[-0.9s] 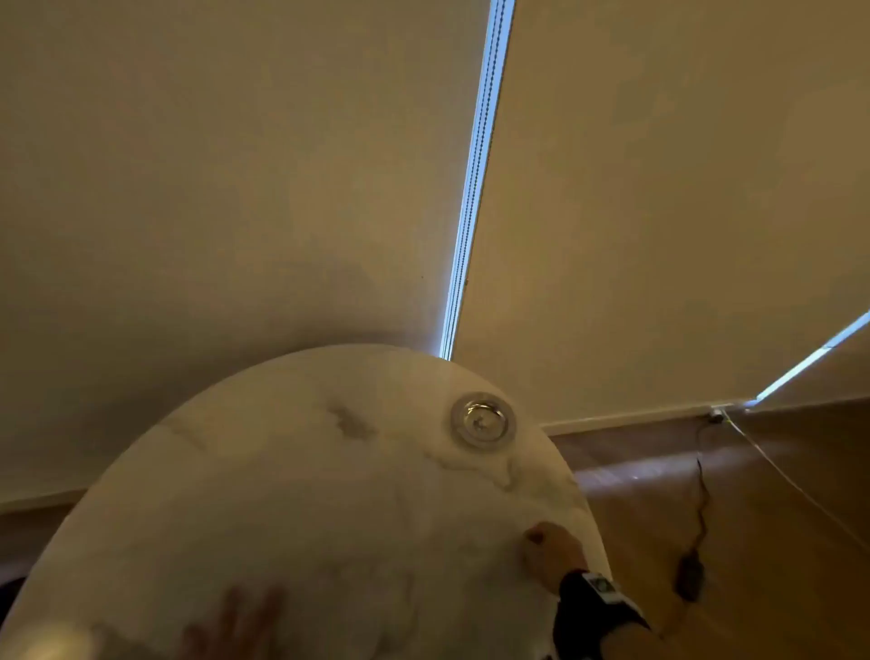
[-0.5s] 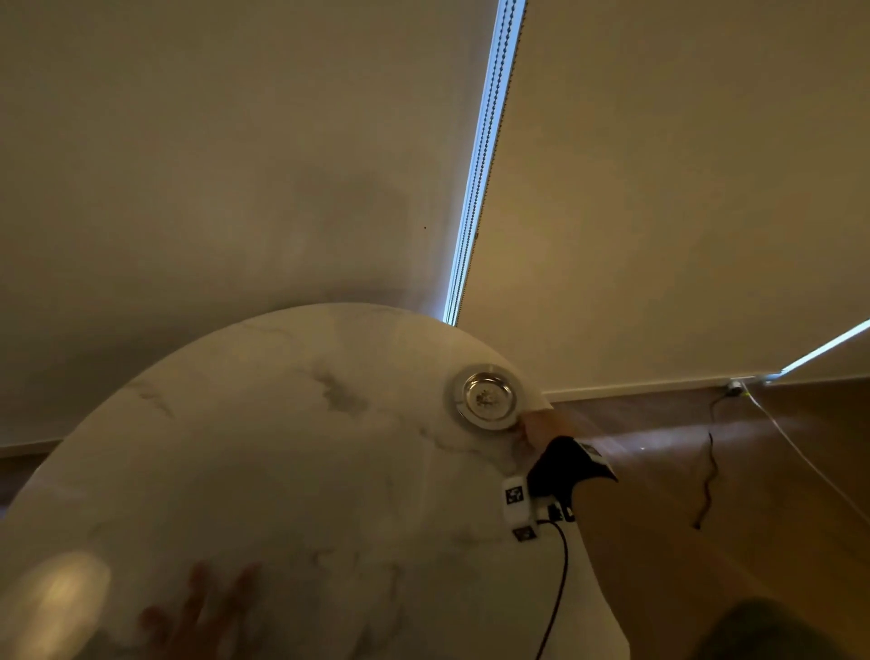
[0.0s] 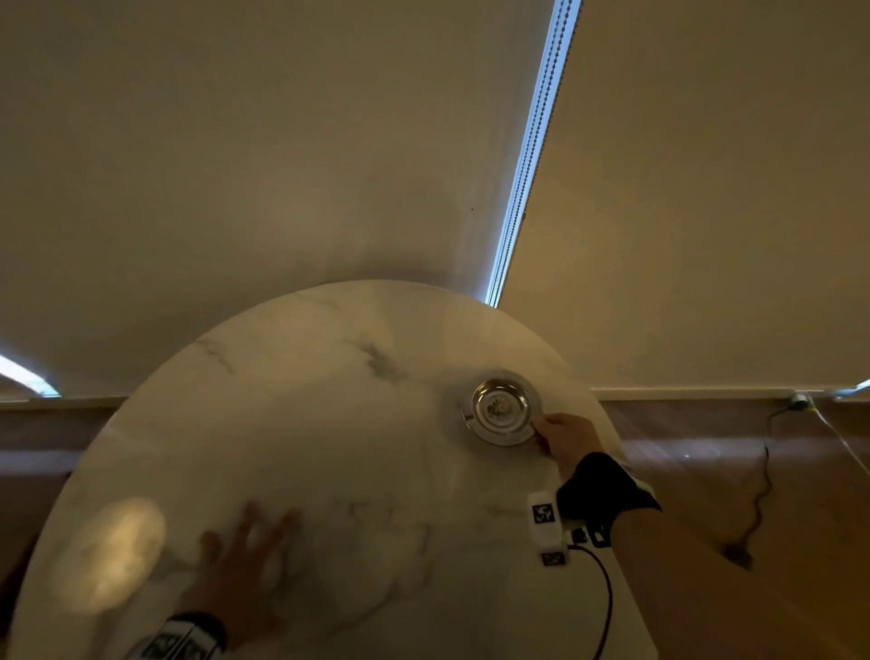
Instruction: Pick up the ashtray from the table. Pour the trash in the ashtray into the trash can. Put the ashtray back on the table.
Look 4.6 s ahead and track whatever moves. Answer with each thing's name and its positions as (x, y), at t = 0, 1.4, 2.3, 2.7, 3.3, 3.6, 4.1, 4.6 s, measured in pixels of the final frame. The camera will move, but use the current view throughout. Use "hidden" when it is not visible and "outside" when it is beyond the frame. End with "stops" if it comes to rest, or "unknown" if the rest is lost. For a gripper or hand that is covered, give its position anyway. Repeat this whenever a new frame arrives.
round metal ashtray: hidden hidden hidden hidden hidden outside (302, 512) (358, 502)

